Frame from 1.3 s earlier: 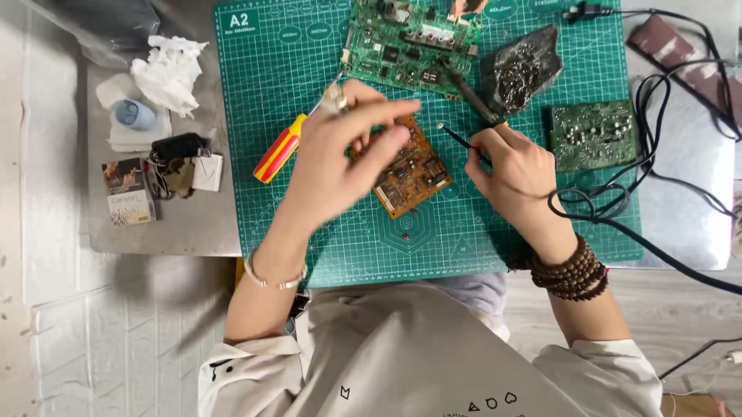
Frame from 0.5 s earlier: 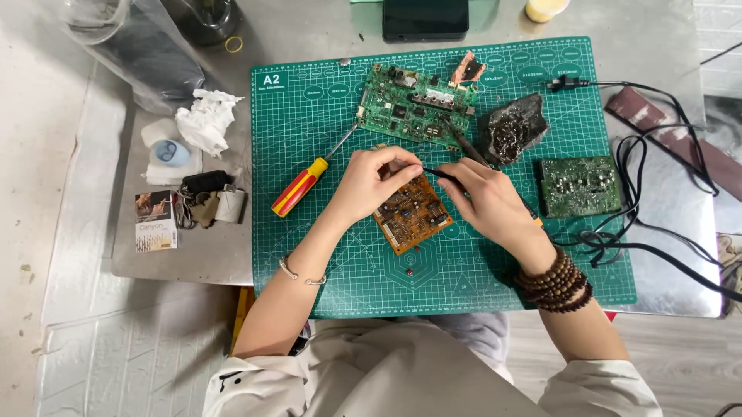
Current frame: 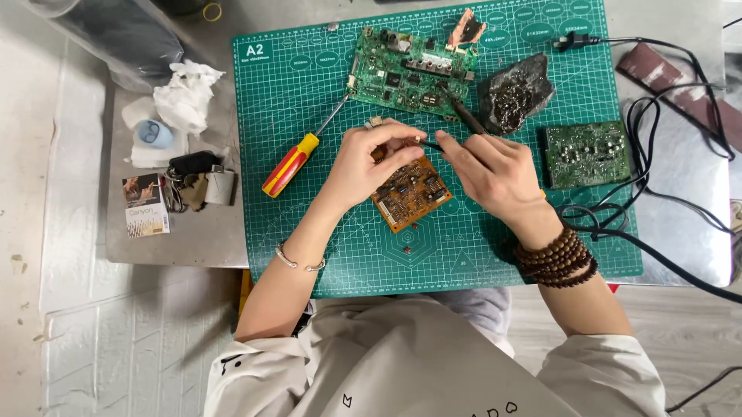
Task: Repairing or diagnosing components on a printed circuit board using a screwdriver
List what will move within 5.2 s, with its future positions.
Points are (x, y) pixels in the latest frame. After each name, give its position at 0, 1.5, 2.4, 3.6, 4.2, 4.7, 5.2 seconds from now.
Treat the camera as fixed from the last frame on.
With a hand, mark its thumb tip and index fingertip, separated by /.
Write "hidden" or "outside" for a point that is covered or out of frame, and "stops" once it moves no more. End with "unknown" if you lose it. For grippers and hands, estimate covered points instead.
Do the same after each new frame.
thin black strip with a metal tip: (434, 146) (449, 159) (440, 159) (434, 162) (432, 164) (444, 153) (416, 144)
left hand: (417, 148)/(422, 141) (402, 140)/(408, 135) (417, 159)/(422, 152) (417, 165)/(421, 163) (415, 167)/(420, 165) (403, 152)/(407, 147) (382, 134)/(381, 127)
right hand: (449, 152)/(438, 137) (442, 163)/(435, 154) (444, 161)/(436, 152) (436, 166)/(433, 164) (435, 167)/(427, 165) (441, 155)/(439, 138) (507, 110)/(506, 107)

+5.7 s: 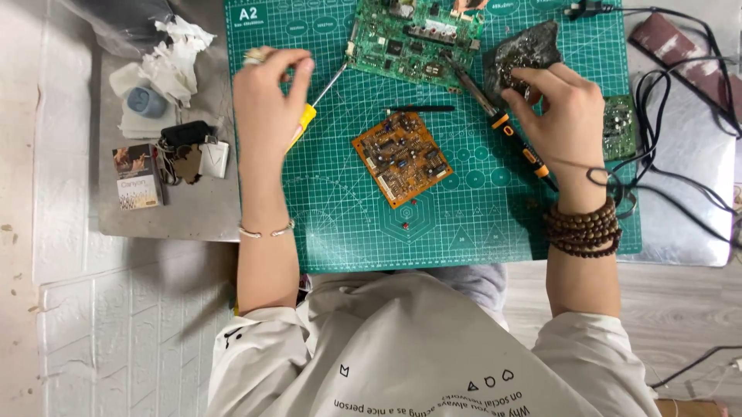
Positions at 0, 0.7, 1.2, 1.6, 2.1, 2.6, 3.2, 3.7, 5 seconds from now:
red and yellow screwdriver: (305, 117) (305, 117) (305, 117) (305, 117) (305, 117) (305, 117) (305, 117) (305, 117) (415, 107)
left hand: (312, 59)/(313, 57) (303, 144)/(318, 125) (335, 124)/(338, 123) (294, 72)/(300, 75) (392, 112)/(395, 105) (364, 95)/(366, 104) (388, 110)/(390, 117) (326, 81)/(330, 91) (406, 114)/(418, 73)
right hand: (505, 87)/(512, 71) (380, 173)/(380, 152) (397, 120)/(390, 130) (549, 41)/(547, 61) (499, 83)/(545, 8) (587, 24)/outside (407, 119)/(398, 119) (438, 94)/(430, 94) (443, 95)/(437, 92)

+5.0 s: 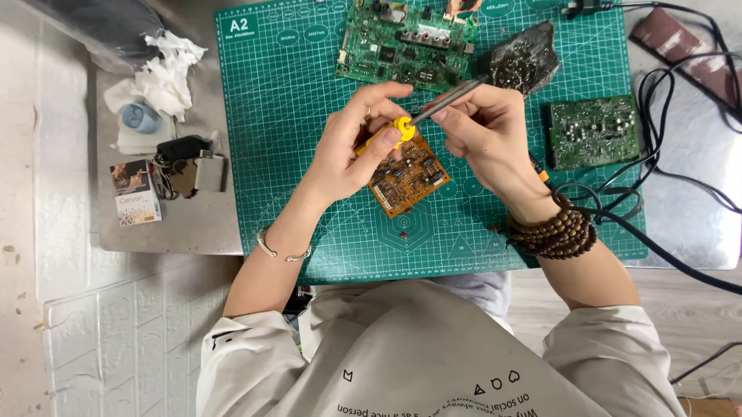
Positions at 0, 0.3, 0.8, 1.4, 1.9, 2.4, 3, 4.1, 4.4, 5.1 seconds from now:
red and yellow screwdriver: (403, 127) (397, 132) (391, 132) (395, 149) (375, 121) (366, 131) (374, 151) (225, 90) (73, 103) (329, 113)
left hand: (397, 131)/(407, 90) (398, 137)/(409, 116) (381, 129)/(408, 131) (397, 142)/(405, 164) (394, 121)/(387, 122) (404, 136)/(401, 138) (393, 157)/(409, 133) (243, 88)/(256, 76) (35, 84)/(39, 66) (347, 95)/(352, 91)
right hand: (435, 109)/(429, 107) (424, 123)/(421, 119) (423, 122)/(417, 122) (420, 131)/(414, 133) (411, 131)/(401, 130) (439, 128)/(436, 135) (442, 134)/(435, 142) (454, 96)/(453, 91) (529, 47)/(531, 30) (552, 36)/(541, 33)

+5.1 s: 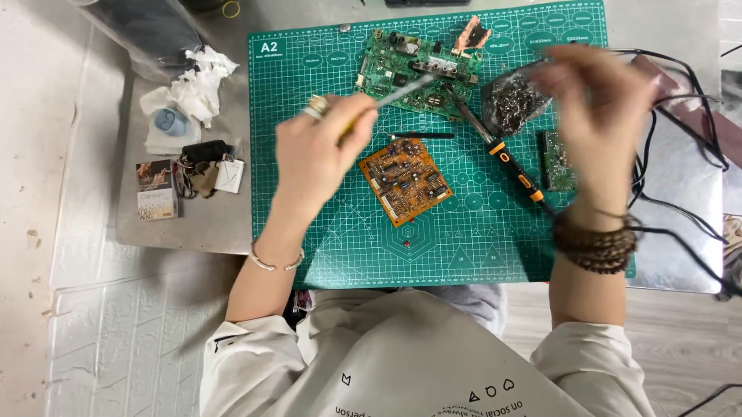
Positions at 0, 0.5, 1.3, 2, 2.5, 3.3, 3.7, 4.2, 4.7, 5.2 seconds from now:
red and yellow screwdriver: (362, 115) (384, 125) (376, 140) (372, 140) (388, 161) (383, 159) (376, 173) (332, 172) (333, 197) (336, 212)
left hand: (369, 109)/(372, 106) (393, 131)/(394, 122) (390, 144)/(396, 134) (389, 147)/(401, 132) (398, 162)/(410, 142) (401, 156)/(404, 152) (394, 173)/(394, 172) (355, 174)/(352, 169) (349, 198)/(355, 185) (348, 213)/(359, 203)
right hand: (548, 69)/(539, 66) (408, 160)/(398, 159) (416, 167)/(405, 169) (419, 164)/(405, 166) (434, 156)/(422, 157) (428, 158)/(423, 156) (438, 156)/(425, 158) (415, 193)/(395, 194) (413, 213)/(403, 211) (414, 220)/(396, 219)

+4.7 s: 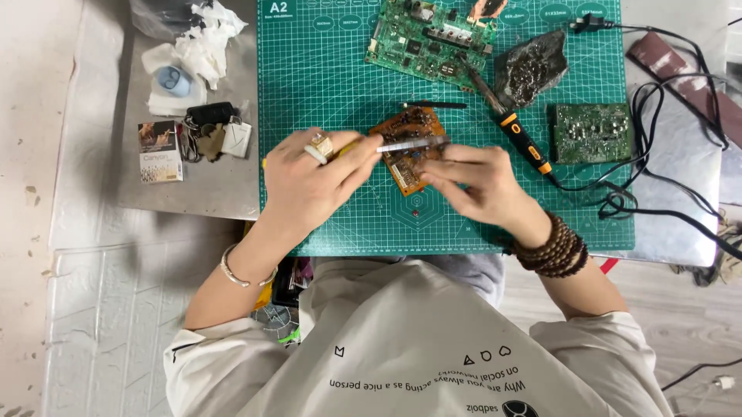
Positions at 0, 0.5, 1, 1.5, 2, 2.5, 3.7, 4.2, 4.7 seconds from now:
red and yellow screwdriver: (354, 152) (355, 169) (347, 169) (367, 192) (377, 193) (347, 186) (315, 140) (355, 161) (371, 177)
left hand: (370, 154)/(376, 141) (367, 170)/(378, 160) (364, 169)/(369, 162) (383, 196)/(388, 193) (393, 192)/(399, 191) (371, 183)/(382, 181) (333, 135)/(333, 126) (372, 157)/(370, 153) (391, 177)/(393, 174)
right hand: (430, 175)/(419, 173) (431, 181)/(413, 180) (427, 191)/(415, 195) (452, 179)/(430, 175) (455, 211)/(439, 172) (484, 177)/(467, 179) (614, 266)/(611, 262) (468, 194)/(458, 180) (436, 178)/(432, 176)

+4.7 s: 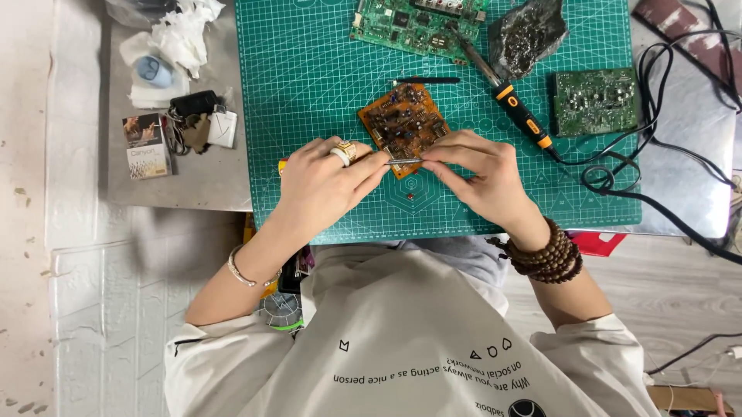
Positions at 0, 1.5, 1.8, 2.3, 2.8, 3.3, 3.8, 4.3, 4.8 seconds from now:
red and yellow screwdriver: (359, 163) (370, 171) (365, 167) (365, 175) (368, 179) (370, 184) (377, 184) (379, 168) (374, 167)
left hand: (380, 163)/(383, 158) (384, 171)/(397, 157) (383, 171)/(393, 162) (386, 177)/(391, 167) (387, 177)/(395, 180) (390, 178)/(403, 177) (397, 180)/(409, 179) (391, 167)/(403, 164) (384, 165)/(396, 154)
right hand: (427, 161)/(422, 159) (425, 175)/(418, 171) (437, 175)/(443, 134) (423, 174)/(418, 173) (418, 179)/(414, 180) (414, 180)/(409, 181) (419, 181)/(428, 171) (416, 182)/(419, 142) (412, 176)/(403, 174)

